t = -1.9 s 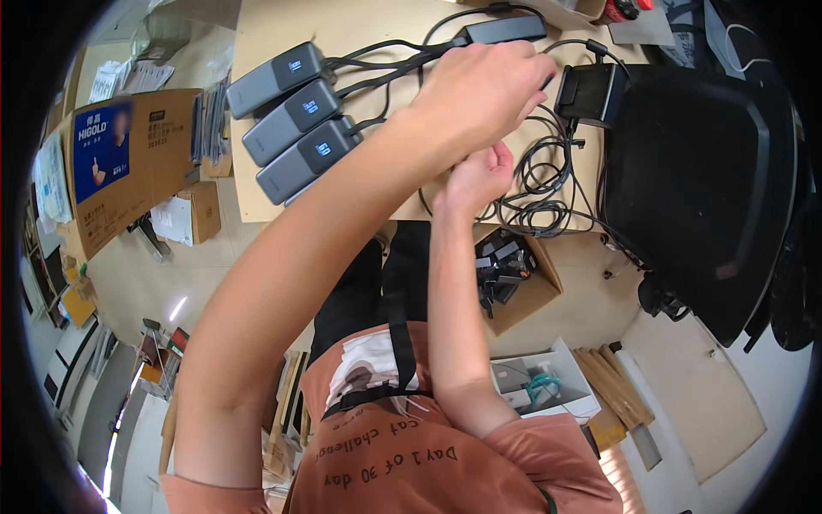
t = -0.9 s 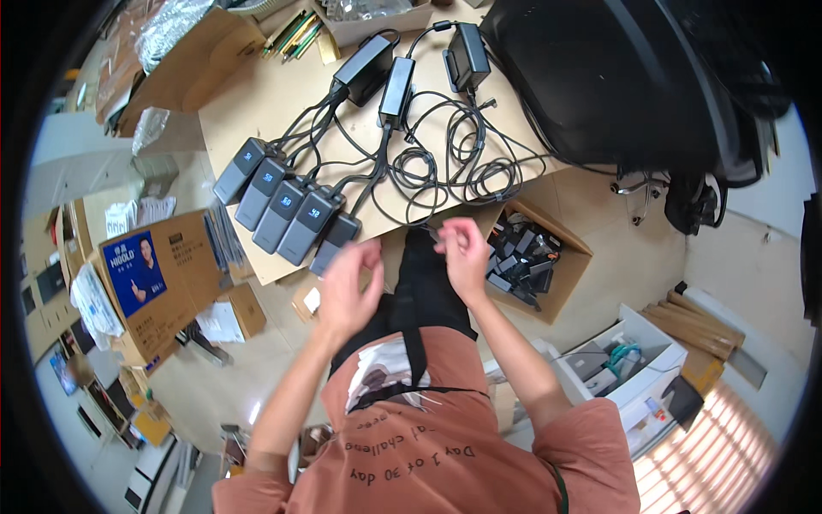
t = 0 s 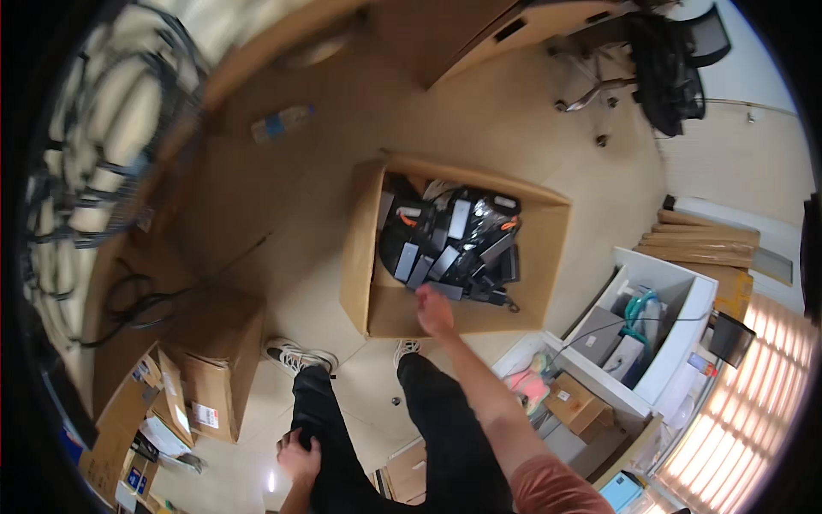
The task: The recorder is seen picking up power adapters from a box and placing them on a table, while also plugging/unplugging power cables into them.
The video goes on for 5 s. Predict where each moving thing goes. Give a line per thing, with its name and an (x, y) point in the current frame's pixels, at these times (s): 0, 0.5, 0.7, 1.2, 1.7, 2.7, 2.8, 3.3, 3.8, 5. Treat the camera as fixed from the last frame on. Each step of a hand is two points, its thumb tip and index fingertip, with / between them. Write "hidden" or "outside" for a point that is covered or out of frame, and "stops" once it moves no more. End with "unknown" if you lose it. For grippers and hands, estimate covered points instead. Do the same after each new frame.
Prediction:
gray power bank with short cable: hidden (434, 256) (445, 257) (414, 438) outside (104, 445) (103, 453) (104, 434) (90, 406) (97, 435)
left hand: (312, 442)/(299, 432) (305, 440)/(294, 432) (307, 442)/(301, 436) (396, 442)/(407, 415) unknown
right hand: (419, 302)/(418, 292) (411, 251)/(410, 243) (424, 256)/(421, 246) (445, 466)/(453, 434) outside (51, 329)/(52, 318) unknown

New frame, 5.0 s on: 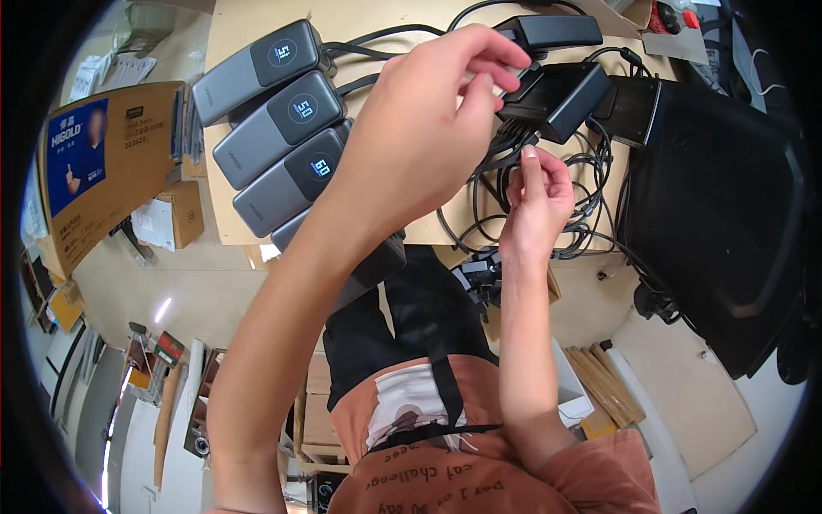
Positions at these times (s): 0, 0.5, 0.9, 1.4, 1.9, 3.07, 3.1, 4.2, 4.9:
gray power bank with short cable: (369, 272) (369, 272) (369, 272) (369, 272) (369, 272) (369, 272) (369, 272) (358, 255) hidden
left hand: (485, 79)/(511, 68) (498, 160)/(507, 136) (509, 162)/(509, 148) (528, 153)/(525, 140) (529, 147)/(526, 136) (523, 144)/(515, 135) (524, 145)/(516, 136) (386, 289)/(389, 250) (370, 307)/(373, 285)
right hand: (528, 149)/(530, 152) (531, 147)/(531, 147) (533, 145)/(530, 150) (591, 101)/(623, 78) (582, 92)/(601, 76) (574, 89)/(600, 74) (575, 89)/(601, 75) (460, 335)/(464, 327) (462, 297)/(464, 294)

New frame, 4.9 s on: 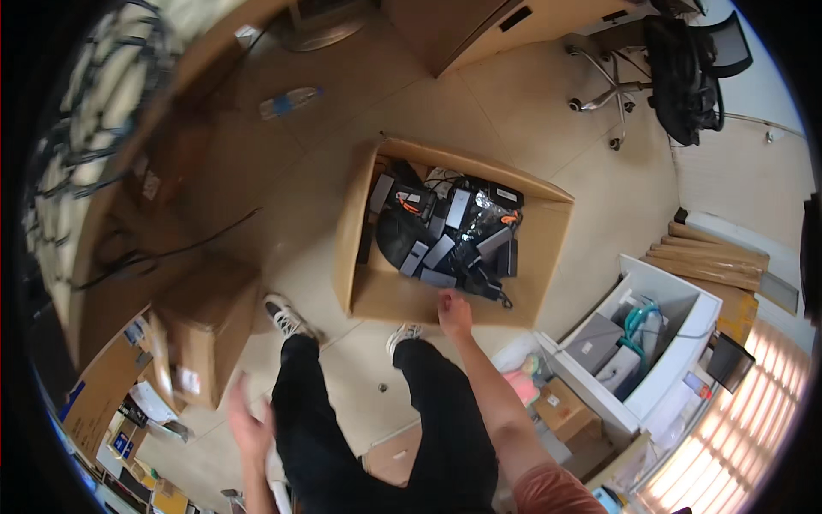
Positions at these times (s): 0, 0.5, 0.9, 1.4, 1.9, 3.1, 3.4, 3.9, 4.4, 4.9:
gray power bank with short cable: hidden (456, 258) (366, 424) (106, 452) hidden hidden (49, 350) hidden hidden hidden
left hand: (261, 401)/(240, 374) (300, 402)/(294, 394) (308, 441)/(310, 399) (83, 426)/(92, 409) unknown
right hand: (440, 303)/(442, 296) (460, 259)/(459, 251) (375, 444)/(378, 408) outside/(132, 500) unknown

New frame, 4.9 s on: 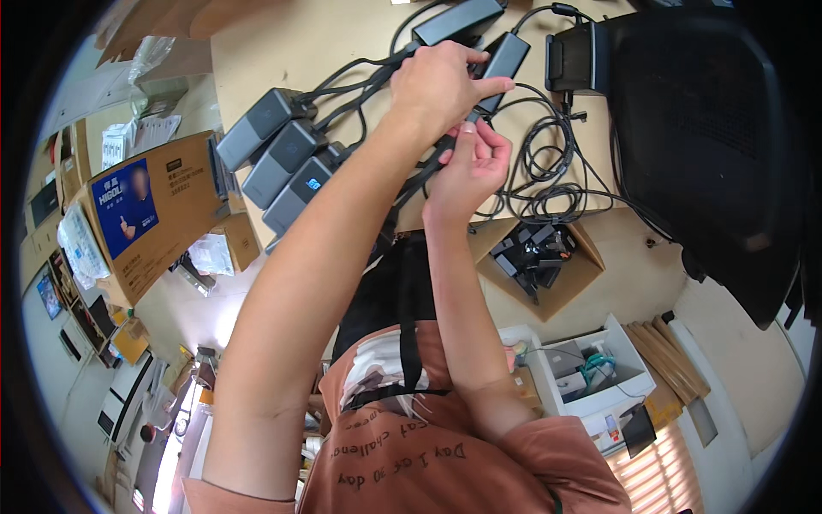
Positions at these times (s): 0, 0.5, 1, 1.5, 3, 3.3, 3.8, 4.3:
gray power bank with short cable: (383, 244) (383, 244) (383, 244) (352, 249) hidden hidden (342, 227) (342, 227)
gray power bank with short cable: hidden hidden hidden hidden hidden (515, 252) (547, 305) (424, 346)
left hand: (509, 93)/(473, 63) (502, 87)/(462, 66) (368, 303)/(365, 279) (351, 282)/(359, 244) (399, 300)/(393, 289) (399, 309)/(397, 300) (439, 315)/(435, 302) (409, 332)/(422, 326)
right hand: (468, 125)/(476, 125) (471, 122)/(478, 123) (414, 230)/(405, 224) (374, 211)/(390, 193) (513, 249)/(513, 233) (507, 259)/(510, 248) (544, 320)/(558, 315) (430, 371)/(451, 353)

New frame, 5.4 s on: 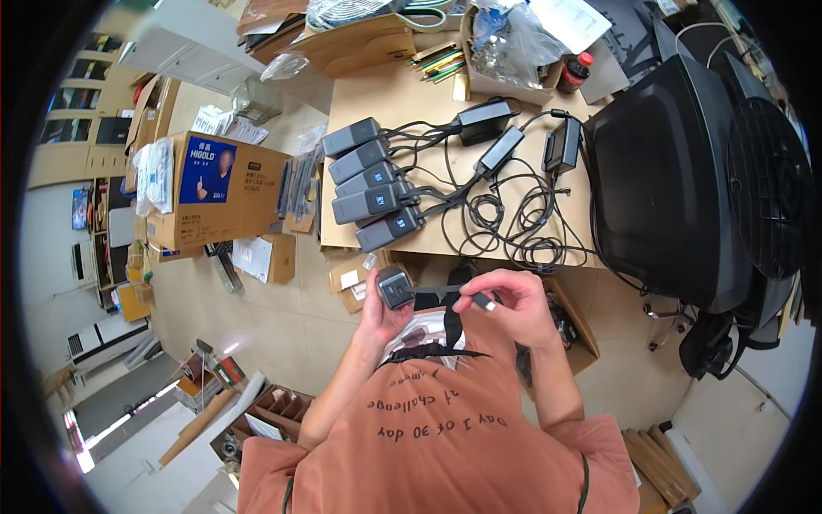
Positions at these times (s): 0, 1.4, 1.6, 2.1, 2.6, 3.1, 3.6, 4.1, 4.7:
gray power bank with short cable: (394, 287) (337, 306) (333, 315) (377, 307) (307, 296) (332, 325) (335, 336) (295, 284) (316, 282)
thin black charging cable: (462, 254) (464, 264) (465, 263) (438, 284) (434, 290) (364, 284) (362, 309) (345, 287) (377, 271)
left hand: (371, 267)/(398, 278) (319, 286)/(336, 290) (313, 295)/(334, 304) (369, 288)/(398, 302) (297, 290)/(312, 278) (340, 352)/(329, 301) (344, 358)/(332, 307) (261, 290)/(286, 270) (278, 290)/(305, 262)
right hand: (472, 311)/(462, 294) (464, 273)/(477, 262) (462, 267)/(465, 273) (474, 280)/(467, 298) (501, 284)/(499, 297) (288, 304)/(289, 308) (306, 283)/(307, 283) (335, 292)/(337, 283) (354, 272)/(363, 269)

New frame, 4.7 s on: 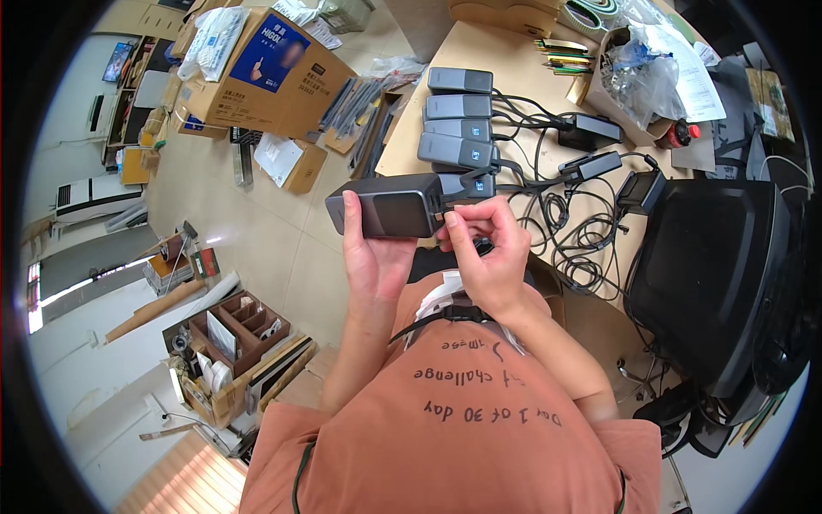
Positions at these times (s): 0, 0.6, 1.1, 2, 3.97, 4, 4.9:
gray power bank with short cable: (385, 207) (372, 202) (371, 209) (376, 218) (463, 109) (462, 110) (473, 96)
thin black charging cable: (465, 225) (453, 217) (441, 229) (438, 264) (470, 227) stops
left hand: (338, 198)/(381, 181) (335, 195)/(378, 182) (343, 194)/(373, 188) (353, 195)/(380, 203) (462, 254)/(466, 251) (467, 254)/(472, 253) (371, 285)/(374, 273)
right hand: (449, 216)/(458, 216) (434, 221)/(445, 225) (427, 234)/(438, 243) (453, 256)/(447, 258) (458, 111)/(464, 91) (457, 111)/(463, 90) (515, 236)/(533, 221)

